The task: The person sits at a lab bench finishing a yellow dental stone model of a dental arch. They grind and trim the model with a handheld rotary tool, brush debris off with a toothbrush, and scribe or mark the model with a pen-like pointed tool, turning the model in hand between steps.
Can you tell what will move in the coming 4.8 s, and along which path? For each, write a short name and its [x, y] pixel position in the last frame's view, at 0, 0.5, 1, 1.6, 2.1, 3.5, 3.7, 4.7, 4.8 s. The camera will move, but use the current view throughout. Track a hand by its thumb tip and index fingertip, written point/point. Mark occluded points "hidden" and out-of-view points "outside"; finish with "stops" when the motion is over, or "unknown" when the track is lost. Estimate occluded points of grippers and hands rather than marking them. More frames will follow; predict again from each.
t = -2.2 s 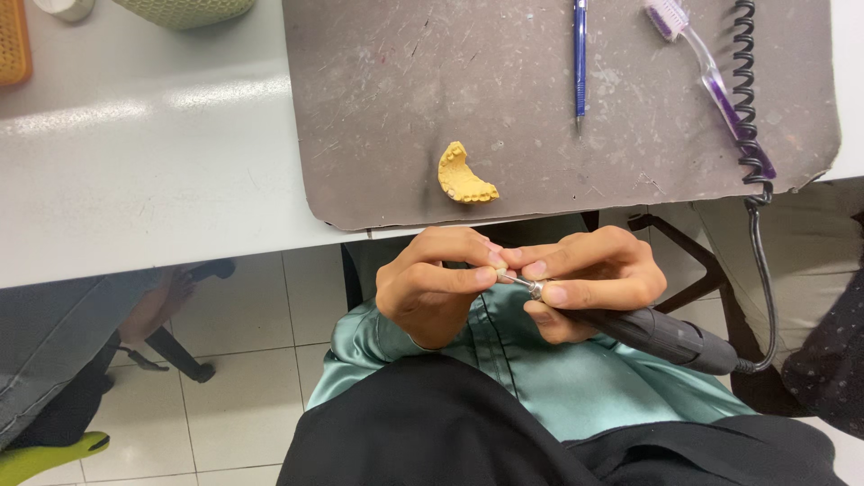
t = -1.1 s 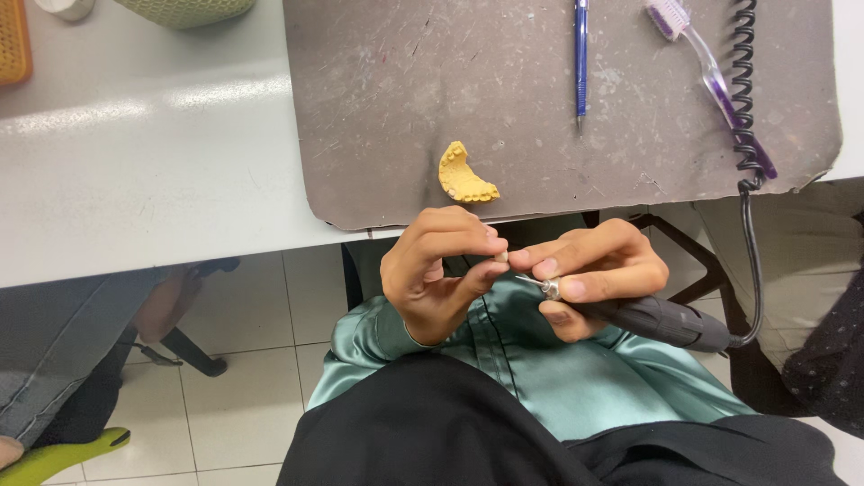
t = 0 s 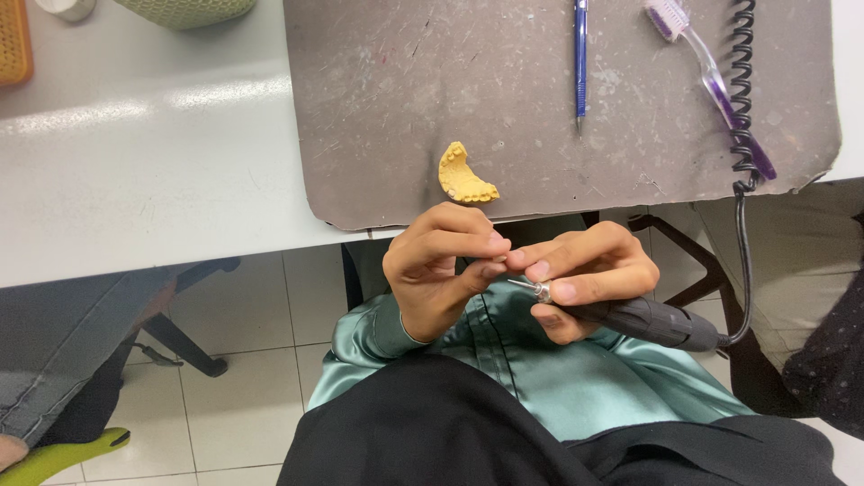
small white dental crown: [499, 259] [498, 264] [499, 261] [505, 280] [504, 278] [503, 274] stops
left hand: [502, 266]/[493, 241] [503, 277]/[487, 251] [501, 277]/[488, 241] [509, 283]/[495, 262] [512, 282]/[492, 266] [517, 279]/[496, 260] [515, 279]/[496, 257] stops

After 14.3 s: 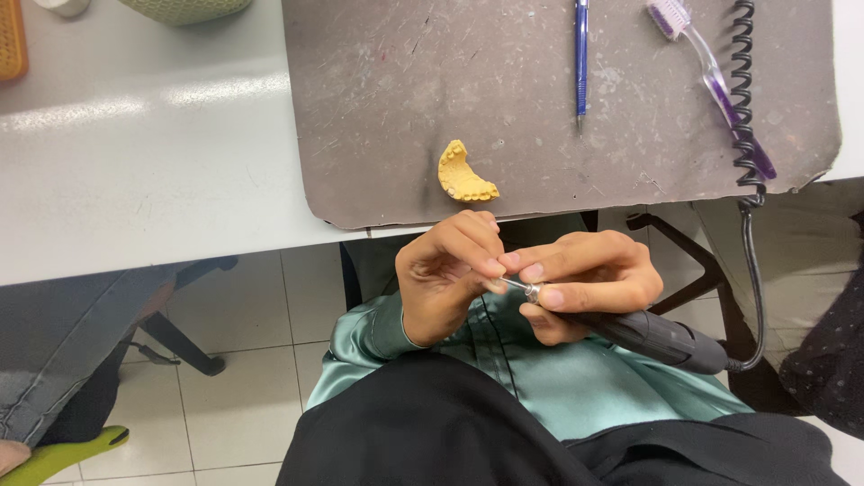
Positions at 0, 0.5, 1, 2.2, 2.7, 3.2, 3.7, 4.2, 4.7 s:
small white dental crown: [495, 281] [495, 282] [495, 278] [495, 273] [495, 268] stops

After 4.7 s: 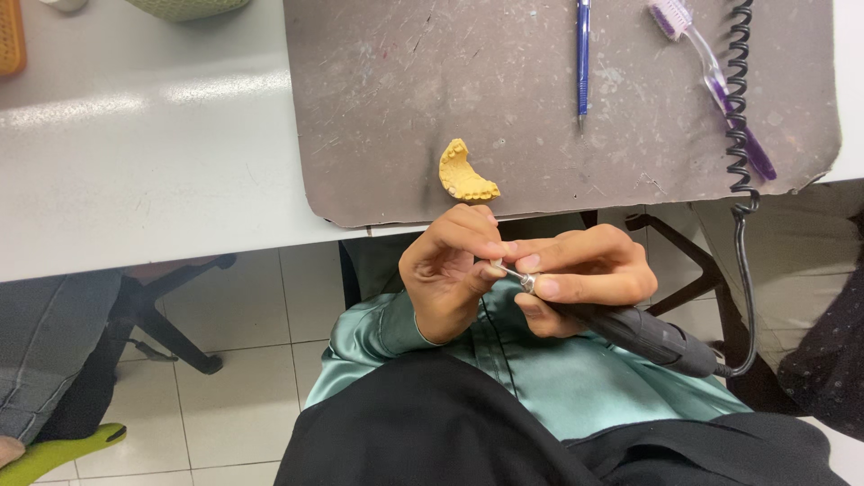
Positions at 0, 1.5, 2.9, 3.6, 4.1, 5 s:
black corded rotary tool: [625, 327] [630, 328] [621, 297] [625, 228] [619, 231] [616, 235]
small white dental crown: [495, 262] [497, 266] [465, 235] [504, 223] [507, 225] [509, 243]
left hand: [502, 270]/[493, 250] [500, 274]/[496, 253] [458, 236]/[466, 232] [496, 225]/[497, 218] [498, 226]/[497, 221] [502, 239]/[500, 230]
right hand: [519, 289]/[556, 275] [521, 297]/[548, 286] [557, 310]/[550, 263] [514, 226]/[558, 199] [535, 214]/[552, 201] [515, 253]/[566, 216]

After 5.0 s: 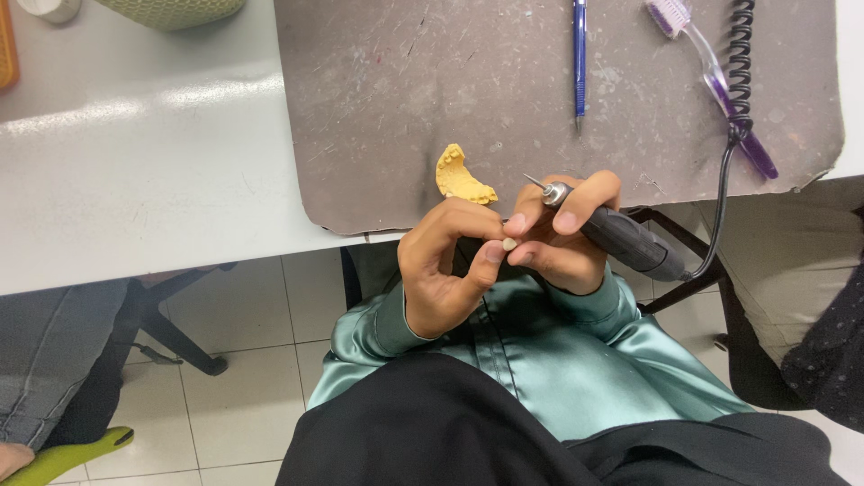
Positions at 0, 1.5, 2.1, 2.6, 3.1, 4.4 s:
black corded rotary tool: [617, 235] [623, 239] [626, 229] [643, 203] [621, 200] [592, 224]
small white dental crown: [509, 244] [509, 239] [507, 227] [521, 187] [485, 183] hidden
left hand: [502, 241]/[499, 232] [502, 238]/[500, 230] [500, 222]/[492, 215] [479, 213]/[446, 182] [488, 192]/[467, 132] [502, 208]/[460, 181]
right hand: [516, 254]/[566, 216] [525, 239]/[568, 210] [524, 222]/[560, 199] [525, 183]/[559, 161] [502, 177]/[527, 162] [493, 204]/[502, 190]

